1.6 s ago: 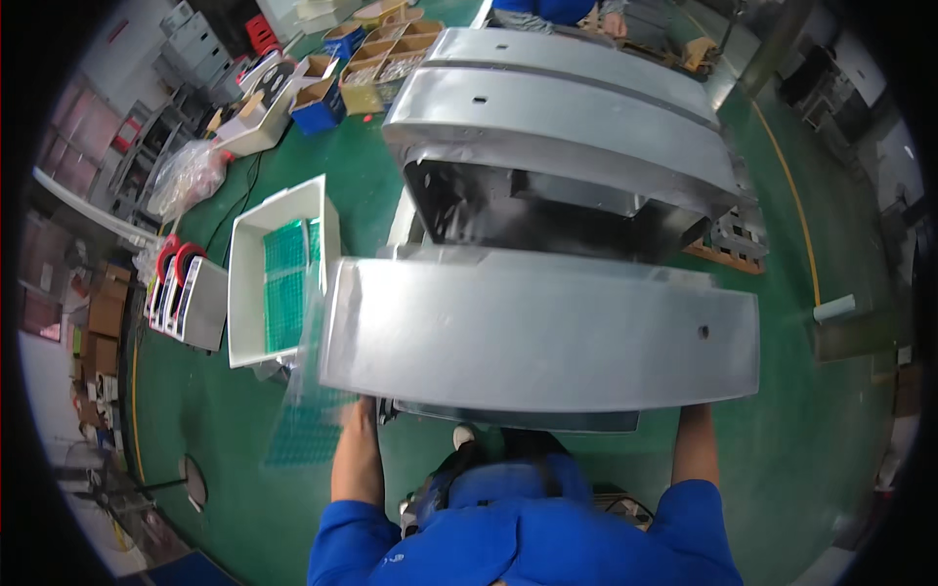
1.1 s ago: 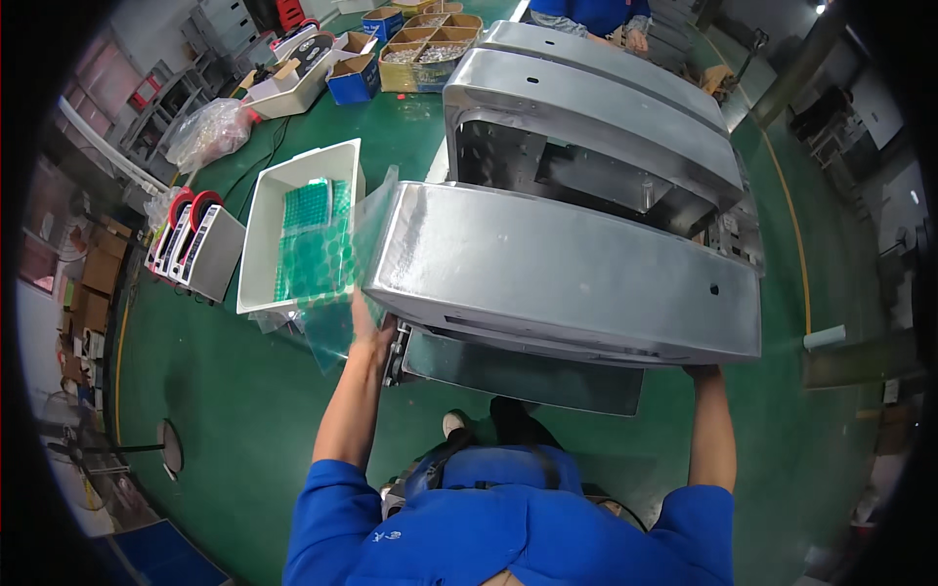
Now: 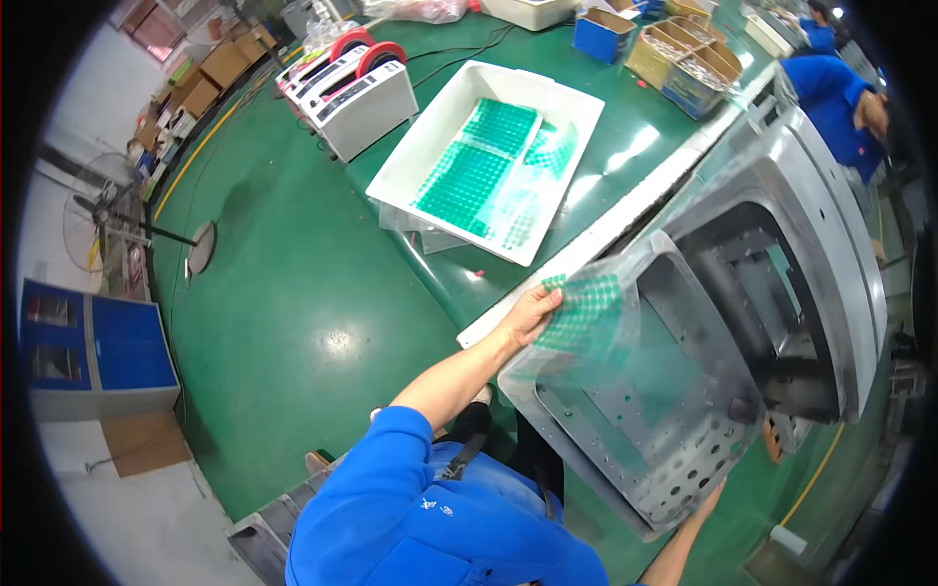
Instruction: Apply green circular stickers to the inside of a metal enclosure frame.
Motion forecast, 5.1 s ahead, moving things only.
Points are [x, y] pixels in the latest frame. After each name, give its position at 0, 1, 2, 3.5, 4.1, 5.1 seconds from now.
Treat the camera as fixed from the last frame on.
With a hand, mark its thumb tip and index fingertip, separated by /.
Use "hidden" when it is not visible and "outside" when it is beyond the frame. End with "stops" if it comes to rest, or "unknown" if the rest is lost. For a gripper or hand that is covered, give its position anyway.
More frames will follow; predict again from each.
silver metal enclosure frame: [638, 388] [665, 372] stops
sheet of green dot stickers: [583, 322] [491, 437] [510, 487] [425, 234] [465, 247] [474, 196]
empty clear backing sheet: hidden [603, 325] [584, 388] [474, 232] hidden hidden
bagged stack of green sticker sheets: [476, 166] [476, 166] [476, 166] [476, 166] [487, 172] [453, 152]
left hand: [552, 292]/[565, 284] [424, 410]/[435, 408] [485, 423]/[502, 429] [405, 215]/[410, 210] [483, 220]/[479, 219] [432, 196]/[435, 189]
right hand: [724, 476]/[730, 464] [661, 214]/[660, 206] [530, 446]/[561, 389] [497, 250]/[506, 227] [527, 141]/[544, 148] [521, 157]/[553, 141]

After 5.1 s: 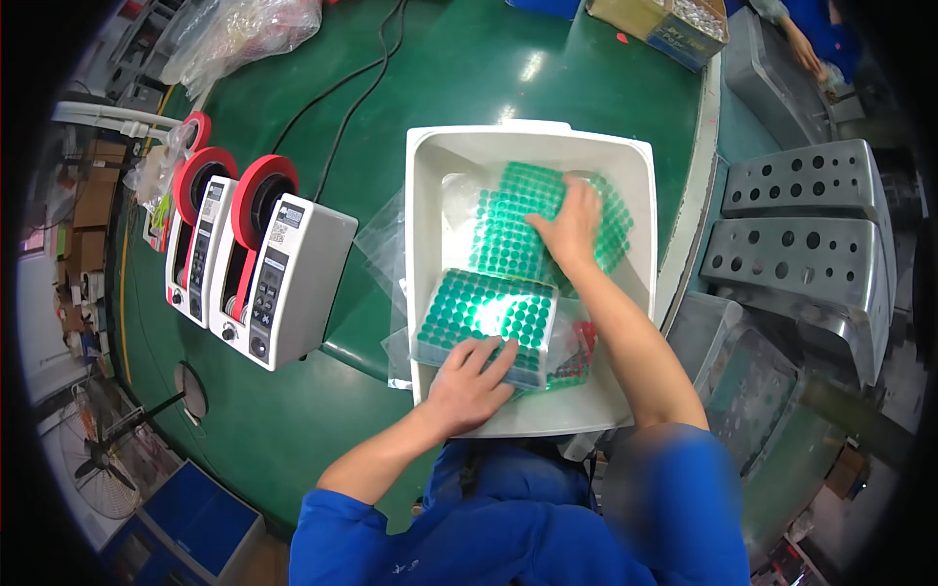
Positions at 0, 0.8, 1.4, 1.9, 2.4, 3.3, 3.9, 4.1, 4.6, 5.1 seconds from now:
sheet of green dot stickers: [550, 374] [546, 374] [549, 373] [531, 304] [538, 375] [543, 372] [723, 556] [738, 564] [699, 562] [645, 576]
clear sheet with few green stickers: hidden [596, 210] [592, 109] [773, 172] [672, 154] [501, 66] [835, 552] outside [738, 583] [660, 562]
bagged stack of green sticker sheets: [487, 319] [491, 315] [493, 325] [508, 317] [499, 316] [502, 309] [541, 312] stops
left hand: [498, 394]/[495, 384] [512, 385]/[508, 375] [515, 388]/[516, 377] [535, 252]/[533, 248] [518, 372]/[519, 364] [522, 363]/[527, 354] [695, 546]/[721, 553] [705, 564]/[726, 572] [680, 570]/[695, 573] [634, 562]/[645, 568]
right hand: [530, 219]/[564, 181] [544, 219]/[551, 204] [638, 101]/[644, 106] [882, 213]/[871, 216] [760, 145]/[762, 151] [623, 32]/[628, 42] unknown

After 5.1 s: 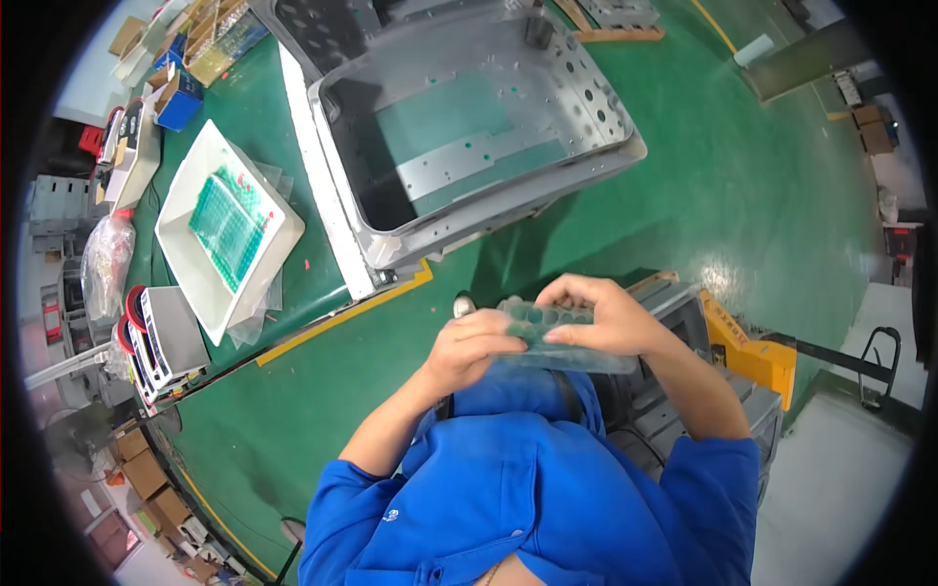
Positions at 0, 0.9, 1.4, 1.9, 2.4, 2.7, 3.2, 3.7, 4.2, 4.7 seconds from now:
sheet of green dot stickers: [557, 356] [519, 322] [529, 75] [503, 76] [506, 94] [510, 96] [512, 96] [518, 95] [520, 87] [451, 85]
clear sheet with few green stickers: [545, 318] [516, 304] [525, 39] [503, 50] [507, 74] [510, 76] [512, 78] [520, 76] [519, 73] [438, 71]
left hand: [500, 345]/[518, 343] [486, 323]/[501, 316] [497, 69]/[522, 47] [480, 69]/[485, 58] [491, 89]/[492, 81] [492, 92]/[493, 84] [496, 92]/[497, 85] [505, 90]/[504, 84] [498, 91]/[501, 80] [423, 103]/[432, 76]
right hand: [553, 338]/[544, 307] [528, 305]/[526, 292] [552, 36]/[554, 26] [515, 5]/[517, 7] [507, 24]/[502, 20] [512, 11]/[509, 11] [514, 9]/[511, 9] [513, 18]/[511, 17] [504, 23]/[507, 13] [458, 58]/[451, 56]

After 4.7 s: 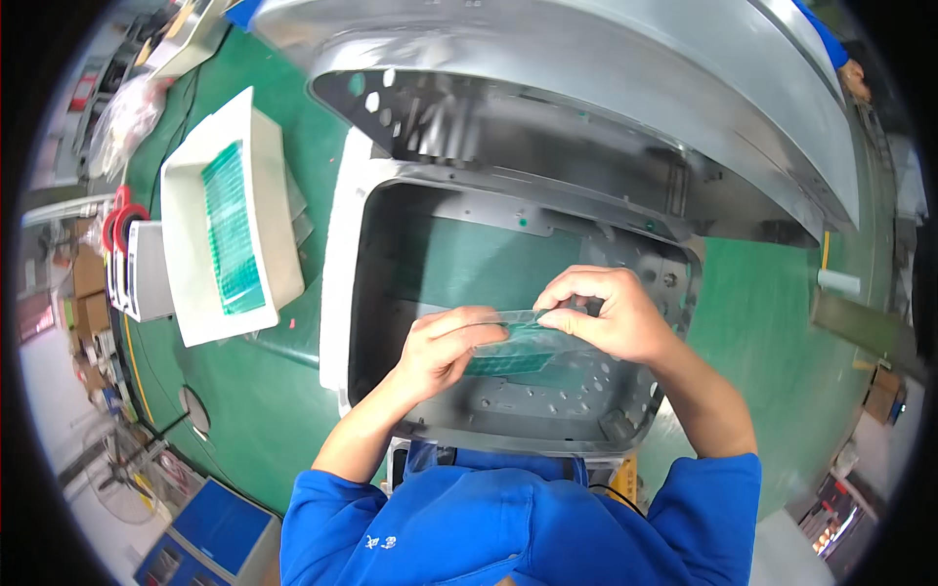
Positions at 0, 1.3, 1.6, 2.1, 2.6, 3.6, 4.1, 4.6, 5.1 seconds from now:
silver metal enclosure frame: [520, 300] [520, 300] [520, 300] [520, 300] [514, 361] [515, 335] [531, 268] stops
sheet of green dot stickers: [513, 355] [464, 343] [466, 342] [453, 354] [281, 446] [327, 221] [494, 349] [528, 352] [503, 312]
clear sheet with few green stickers: [516, 319] [463, 295] [469, 296] [451, 306] hidden hidden hidden hidden hidden
left hand: [473, 337]/[501, 332] [425, 331]/[435, 313] [429, 329]/[438, 316] [409, 334]/[413, 323] [239, 447]/[239, 430] [310, 198]/[321, 186] [434, 307]/[428, 294] [500, 300]/[494, 300] [482, 259]/[478, 260]
right hand: [548, 324]/[545, 309] [471, 177]/[474, 174] [469, 179]/[472, 173] [491, 159]/[497, 155] [533, 498]/[551, 479] [673, 319]/[640, 312] [713, 320]/[721, 276] [540, 302]/[536, 284] [519, 248]/[521, 241]

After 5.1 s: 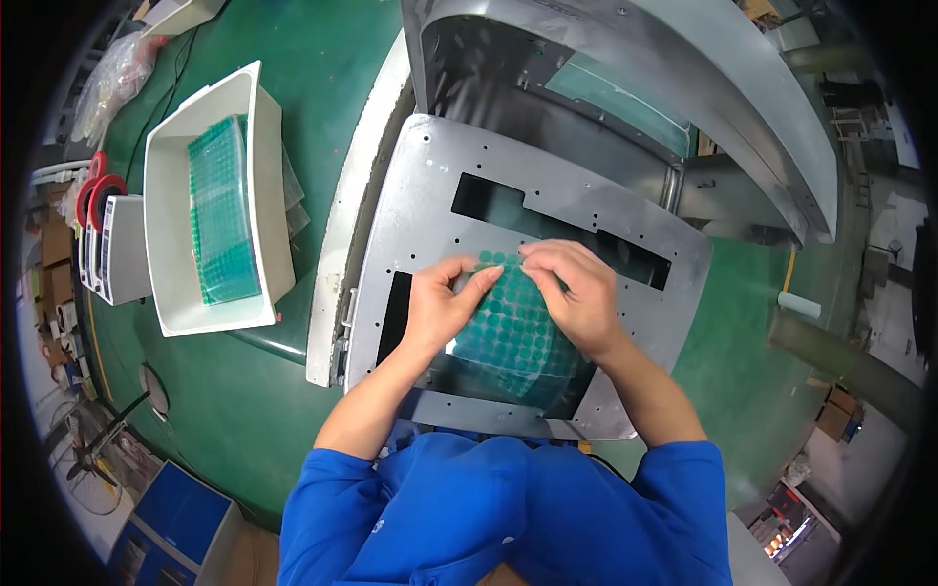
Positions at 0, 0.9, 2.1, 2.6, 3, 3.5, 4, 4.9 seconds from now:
sheet of green dot stickers: [513, 325] [524, 314] [542, 375] [541, 358] [543, 359] [540, 367] [533, 385] [535, 377]
left hand: [496, 273]/[489, 272] [491, 273]/[485, 277] [536, 334]/[527, 330] [520, 320]/[511, 321] [525, 316]/[515, 319] [523, 330]/[514, 326] [526, 344]/[514, 341] [521, 332]/[513, 335]
right hand: [535, 268]/[538, 262] [548, 194]/[552, 191] [563, 331]/[565, 325] [585, 268]/[583, 268] [583, 266]/[583, 268] [562, 294]/[566, 278] [542, 338]/[550, 332] [562, 287]/[565, 287]

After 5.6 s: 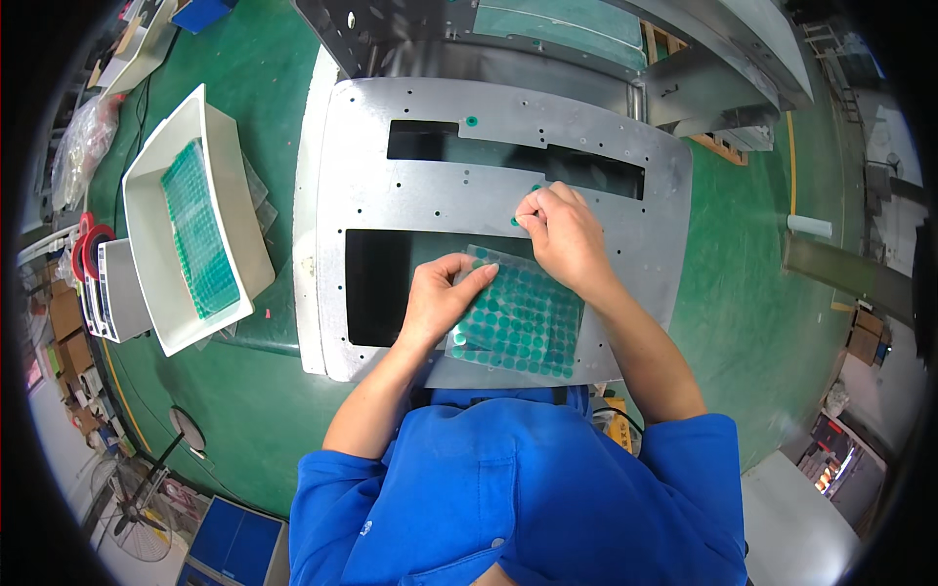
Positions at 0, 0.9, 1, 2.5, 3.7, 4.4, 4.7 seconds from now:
sheet of green dot stickers: [517, 318] [517, 422] [520, 423] [552, 405] [485, 443] [461, 442] [459, 435]
left hand: [491, 270]/[485, 278] [498, 377]/[487, 377] [503, 377]/[491, 377] [556, 362]/[530, 370] [460, 412]/[443, 414] [440, 413]/[431, 412] [437, 393]/[424, 397]
right hand: [528, 216]/[529, 217] [506, 371]/[499, 362] [511, 370]/[505, 361] [615, 294]/[615, 290] [512, 429]/[514, 412] [495, 420]/[498, 412] [497, 409]/[502, 407]

